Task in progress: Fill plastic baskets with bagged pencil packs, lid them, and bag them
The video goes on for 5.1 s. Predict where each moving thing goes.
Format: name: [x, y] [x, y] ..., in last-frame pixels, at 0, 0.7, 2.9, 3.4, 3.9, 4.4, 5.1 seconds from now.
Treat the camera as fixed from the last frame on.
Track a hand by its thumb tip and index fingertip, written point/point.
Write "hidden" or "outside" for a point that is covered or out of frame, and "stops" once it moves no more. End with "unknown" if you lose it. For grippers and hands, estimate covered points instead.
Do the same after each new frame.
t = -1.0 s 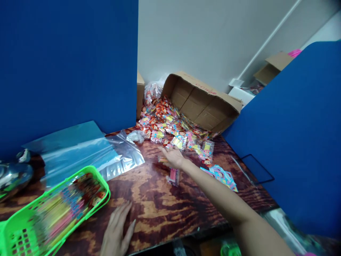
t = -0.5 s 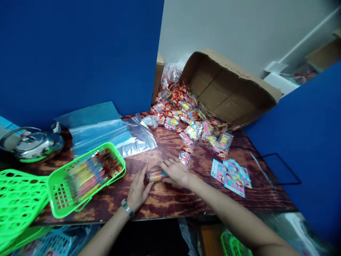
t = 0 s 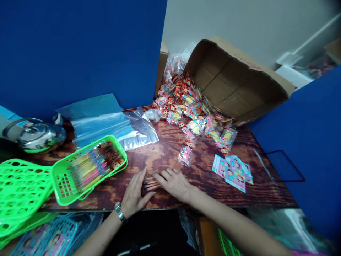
stack of bagged pencil packs: [152, 183] [160, 182] hidden hidden [161, 181] [161, 183] [159, 183]
handful of bagged pencil packs: [186, 154] [181, 159] [188, 143] [191, 137] [186, 147] [152, 165] hidden
left hand: [152, 190]/[146, 170] [152, 190]/[153, 177] unknown
right hand: [161, 182]/[154, 175] [182, 158]/[182, 153] [188, 147]/[185, 137] [190, 144]/[190, 139] [178, 138]/[180, 137] [157, 170]/[149, 154] [162, 172]/[159, 167]

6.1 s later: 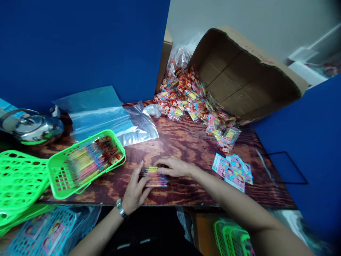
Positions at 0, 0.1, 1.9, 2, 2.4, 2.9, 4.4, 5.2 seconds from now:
handful of bagged pencil packs: hidden hidden [224, 130] [216, 130] [176, 151] [172, 152] [174, 157] [195, 123]
right hand: [157, 171]/[153, 169] [158, 172]/[154, 169] [217, 131]/[224, 126] [207, 131]/[212, 127] [177, 142]/[179, 133] [168, 146]/[167, 142] [164, 152]/[165, 148] [194, 127]/[191, 123]

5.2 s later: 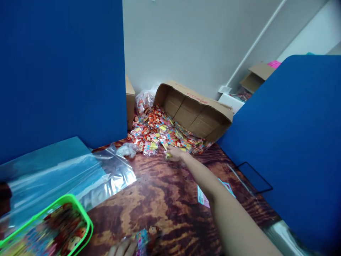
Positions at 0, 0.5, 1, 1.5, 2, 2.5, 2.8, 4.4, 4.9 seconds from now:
stack of bagged pencil packs: hidden hidden hidden [140, 253] [140, 254] [138, 255] [134, 248] hidden hidden
handful of bagged pencil packs: [170, 154] [169, 149] [162, 178] [164, 183] [129, 218] [131, 225] hidden hidden hidden
loose bunch of bagged pencil packs: hidden hidden hidden hidden hidden hidden hidden [147, 142] [148, 150]
right hand: [170, 159]/[167, 156] [165, 153]/[166, 148] [161, 183]/[160, 177] [161, 189]/[161, 190] [132, 229]/[116, 206] [137, 238]/[130, 216] [135, 240]/[131, 216] [143, 150]/[139, 137] unknown

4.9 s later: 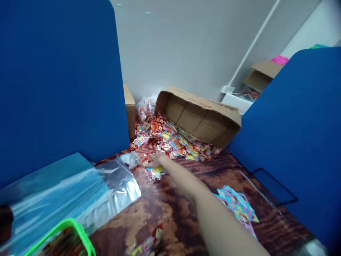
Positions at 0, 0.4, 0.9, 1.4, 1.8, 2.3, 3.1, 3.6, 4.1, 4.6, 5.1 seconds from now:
handful of bagged pencil packs: hidden [174, 231] [179, 241] [155, 202] [156, 207] [158, 206] [163, 213] [152, 198] [136, 239] [137, 242] hidden
loose bunch of bagged pencil packs: [152, 164] [154, 173] [157, 189] stops

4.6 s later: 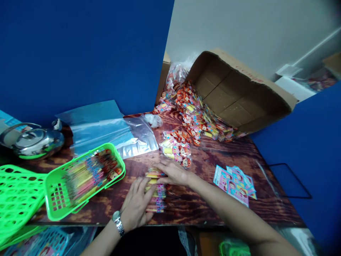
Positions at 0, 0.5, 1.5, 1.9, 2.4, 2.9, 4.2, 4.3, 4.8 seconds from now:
green plastic basket: [84, 181] [84, 181] [84, 181] [84, 181] [84, 181] [84, 181] [119, 181] [122, 180] [126, 179]
stack of bagged pencil packs: [158, 196] [156, 195] [150, 192] [147, 191] [148, 192] [150, 188] [133, 183] [132, 179] [119, 179]
left hand: [151, 207]/[157, 184] [155, 205]/[150, 176] [155, 204]/[145, 171] [140, 209]/[138, 175] [152, 216]/[132, 188] [76, 219]/[74, 197] [132, 217]/[139, 208] [136, 217]/[143, 208] [127, 223]/[137, 213]
right hand: [157, 182]/[153, 166] [151, 184]/[147, 175] [153, 213]/[145, 175] [154, 208]/[142, 173] [156, 210]/[141, 175] [159, 202]/[139, 172] [127, 192]/[130, 143] [126, 188]/[130, 141] [119, 192]/[116, 152]

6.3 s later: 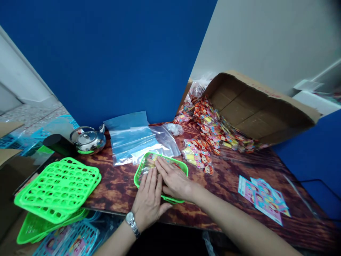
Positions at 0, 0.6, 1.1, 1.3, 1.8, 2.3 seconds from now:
stack of bagged pencil packs: [156, 173] [159, 173] [161, 173] [163, 172] [161, 176] [168, 173]
left hand: [170, 202]/[162, 174] [178, 191]/[171, 163] [176, 191]/[172, 161] [177, 191]/[167, 158] [175, 196]/[169, 162] [173, 203]/[175, 169]
right hand: [163, 183]/[155, 161] [165, 190]/[154, 169] [166, 182]/[157, 168] [168, 181]/[161, 166] [164, 188]/[160, 171] [193, 152]/[193, 141]

